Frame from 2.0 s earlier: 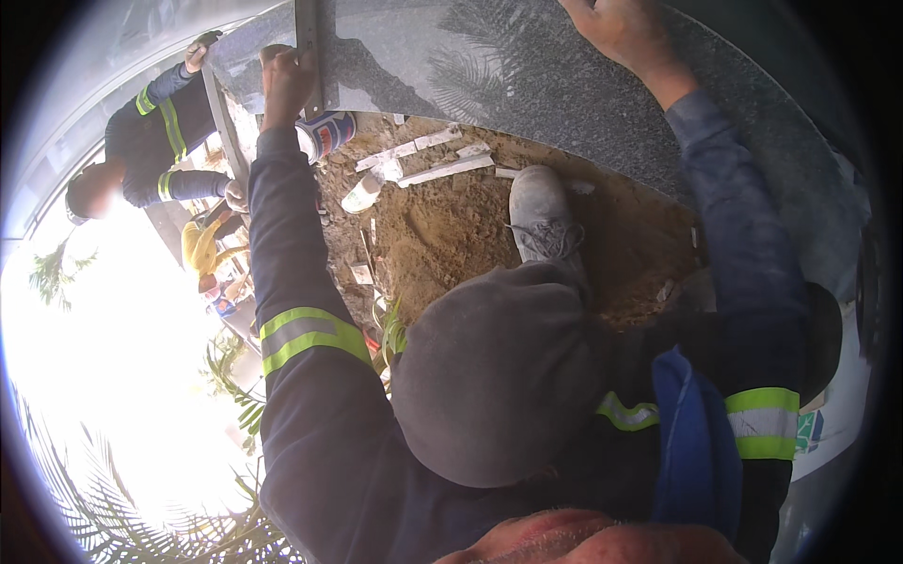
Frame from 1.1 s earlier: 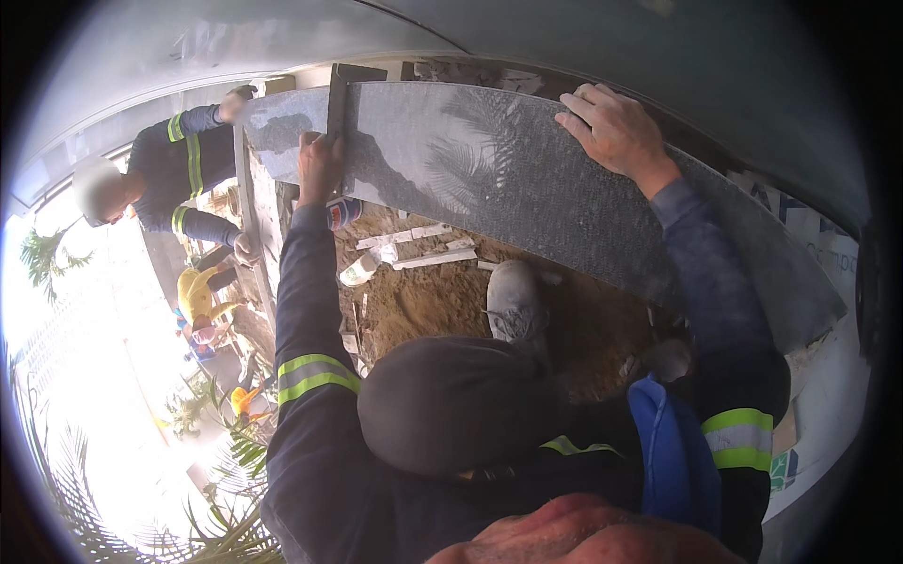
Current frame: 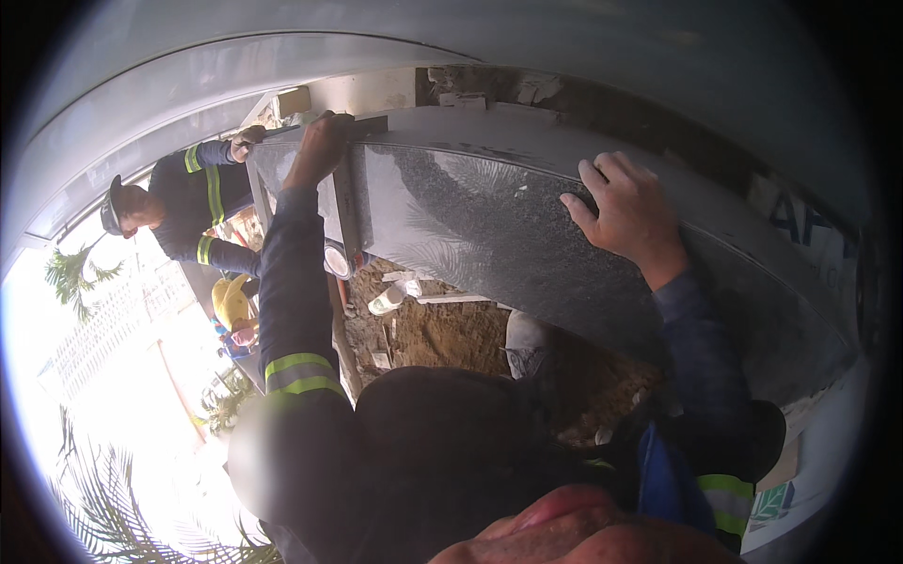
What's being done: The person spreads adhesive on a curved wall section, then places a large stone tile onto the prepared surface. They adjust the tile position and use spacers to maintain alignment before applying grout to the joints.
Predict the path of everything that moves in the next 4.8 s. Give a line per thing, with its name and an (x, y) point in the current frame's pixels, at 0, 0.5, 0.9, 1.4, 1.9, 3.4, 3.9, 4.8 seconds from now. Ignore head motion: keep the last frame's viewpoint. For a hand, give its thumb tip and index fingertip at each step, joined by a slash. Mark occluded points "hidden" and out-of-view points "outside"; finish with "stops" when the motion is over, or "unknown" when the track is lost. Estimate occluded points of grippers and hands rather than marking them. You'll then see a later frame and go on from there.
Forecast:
metal try square: (346, 180) (353, 182) (344, 198) (378, 372) (422, 345) (420, 334) stops
left hand: (345, 131)/(355, 122) (343, 127)/(353, 112) (350, 120)/(322, 87) (382, 320)/(360, 295) (428, 302)/(417, 287) (455, 236)/(445, 224) stops
right hand: (570, 196)/(588, 172) (591, 185)/(590, 148) (583, 188)/(595, 150) (427, 295)/(386, 251) (562, 306)/(553, 259) (497, 262)/(460, 245) (493, 262)/(461, 245) (501, 264)/(457, 245)

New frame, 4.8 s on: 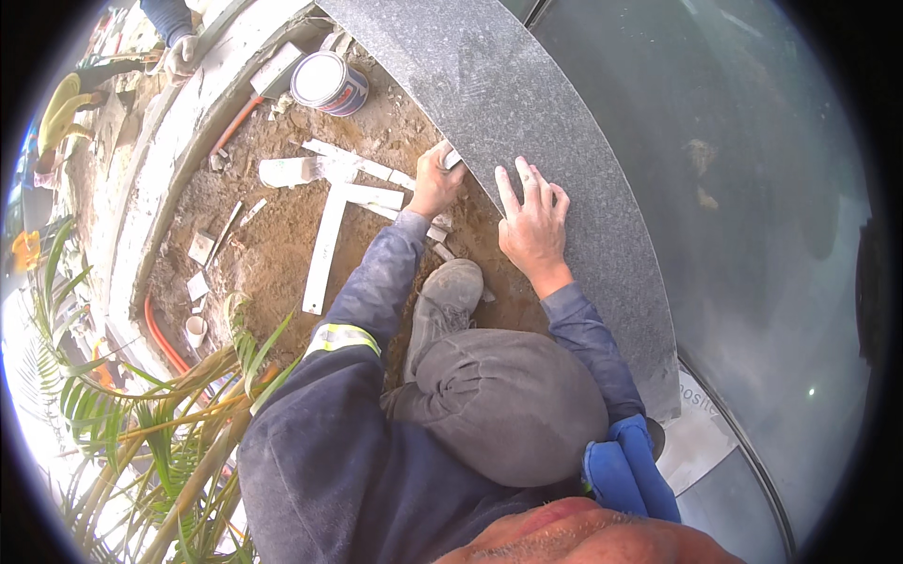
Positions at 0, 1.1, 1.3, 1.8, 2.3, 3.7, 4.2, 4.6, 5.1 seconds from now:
left hand: (467, 160)/(471, 143) (405, 104)/(393, 85) (406, 117)/(396, 96) (454, 165)/(448, 146) (456, 160)/(453, 147) (509, 239)/(506, 241) (539, 250)/(517, 280) (537, 244)/(518, 272) (561, 208)/(551, 188)
right hand: (514, 213)/(502, 169) (510, 217)/(504, 172) (512, 217)/(504, 172) (512, 215)/(504, 170) (507, 215)/(504, 170) (564, 375)/(555, 383) (574, 349)/(566, 353) (576, 349)/(570, 353) (583, 352)/(576, 356)

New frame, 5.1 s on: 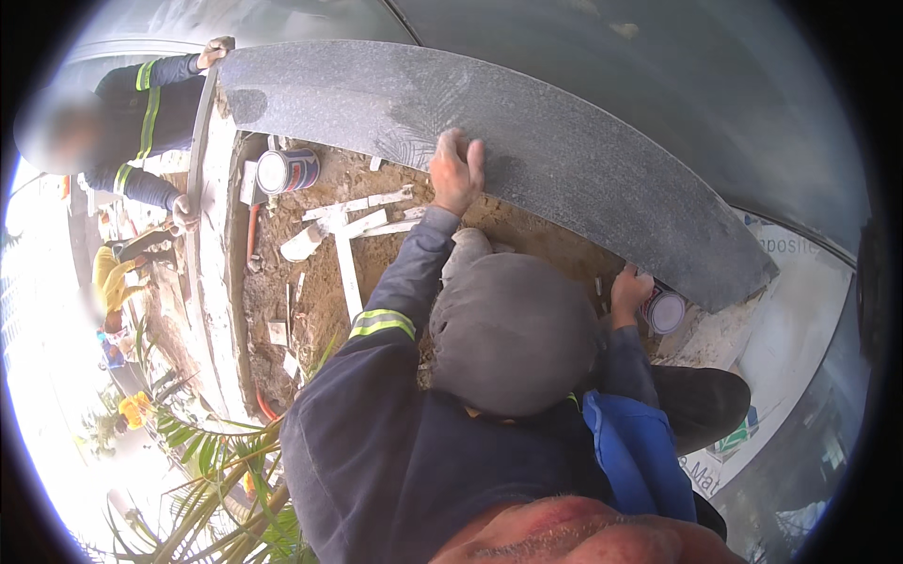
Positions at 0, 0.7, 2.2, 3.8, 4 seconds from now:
metal try square: (344, 257) (344, 257) (344, 257) (248, 167) (281, 90)
left hand: (467, 137)/(456, 129) (474, 143)/(459, 121) (479, 153)/(463, 133) (249, 183)/(249, 182) (284, 66)/(280, 63)
right hand: (635, 257)/(635, 265) (634, 260)/(631, 269) (440, 94)/(444, 72) (418, 81)/(414, 50) (417, 79)/(416, 47)

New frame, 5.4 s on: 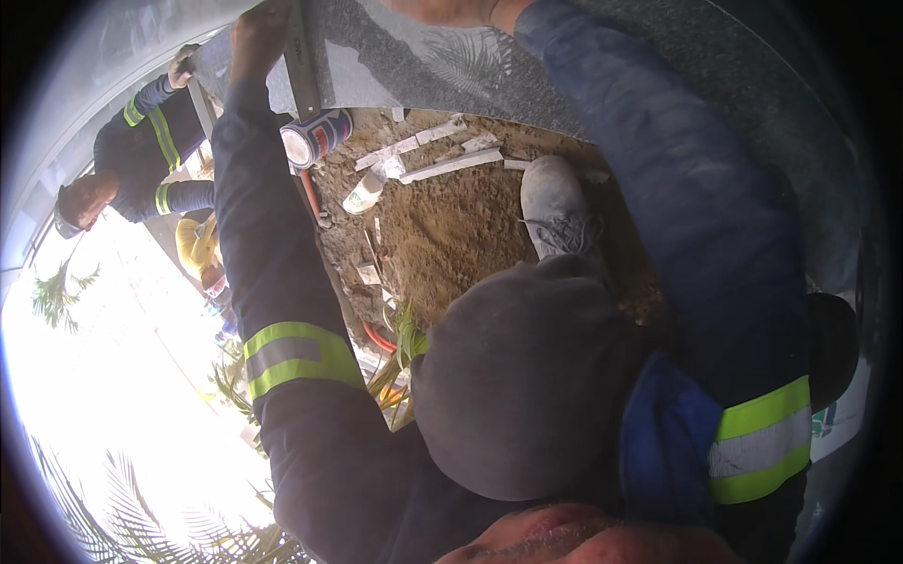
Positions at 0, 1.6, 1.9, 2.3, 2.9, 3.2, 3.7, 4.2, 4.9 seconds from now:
metal try square: (301, 63) (242, 48) (346, 207) (395, 231) stops
left hand: (283, 11)/(285, 14) (239, 41)/(244, 43) (331, 203)/(341, 192) (405, 166)/(377, 163) (448, 86)/(436, 78) (444, 90)/(424, 80) (603, 129)/(611, 153) (601, 117)/(605, 147) (605, 136)/(600, 155)
right hand: outside (395, 4)/outside outside outside outside outside (701, 233)/(701, 230) (745, 209)/(733, 210) (739, 199)/(732, 202)

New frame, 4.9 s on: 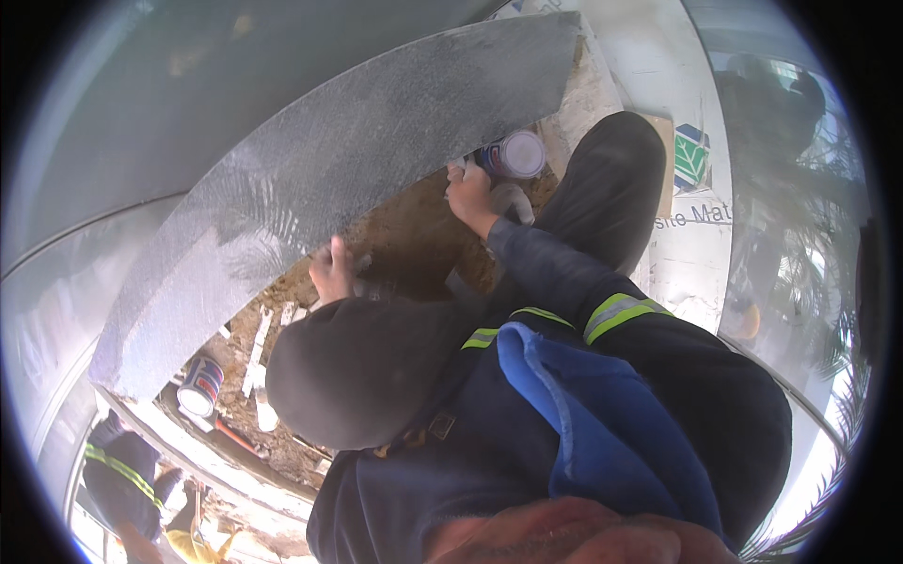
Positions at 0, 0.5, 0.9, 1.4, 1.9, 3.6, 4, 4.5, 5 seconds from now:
small blue and red can: (512, 155) (512, 155) (512, 155) (512, 155) (512, 155) (512, 156) (526, 161) (613, 123) (613, 128)
left hand: (334, 240)/(347, 252) (354, 136)/(332, 100) (362, 116)/(336, 79) (369, 97)/(343, 65) (291, 166)/(261, 139) (209, 230)/(188, 221) (202, 284)/(190, 274) (227, 198)/(222, 188) (267, 148)/(264, 141)
right hand: (450, 165)/(454, 172) (467, 173)/(463, 141) (507, 85)/(498, 48) (469, 57)/(453, 22) (256, 122)/(256, 126) (512, 179)/(524, 134) (539, 178)/(535, 134) (617, 136)/(632, 100) (574, 43)/(593, 11)

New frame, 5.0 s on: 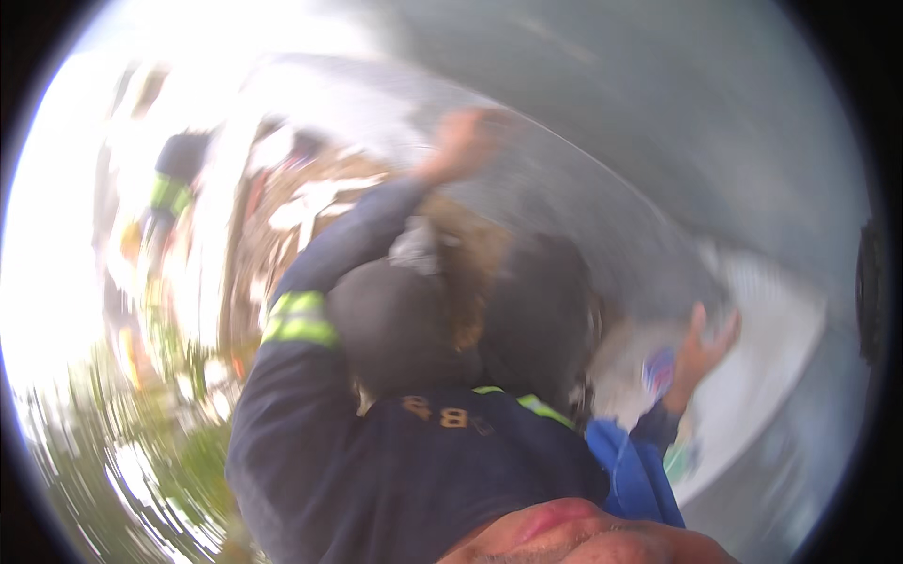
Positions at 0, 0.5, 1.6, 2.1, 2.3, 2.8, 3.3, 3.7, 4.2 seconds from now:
thin flat stone offcuts: hidden hidden hidden hidden hidden hidden (165, 194) (136, 165) (507, 296)
left hand: (505, 129)/(510, 124) (434, 46)/(455, 48) (257, 250)/(256, 245) (316, 253)/(324, 272) (296, 217)/(299, 226) (172, 238)/(166, 243) (168, 202)/(161, 191) (145, 163)/(139, 150) (482, 333)/(524, 303)
right hand: (698, 304)/(734, 303) (419, 124)/(410, 63) (391, 110)/(387, 130) (277, 217)/(291, 180) (320, 244)/(343, 208) (597, 294)/(617, 283) (539, 281)/(556, 270) (382, 204)/(401, 163) (482, 416)/(492, 341)

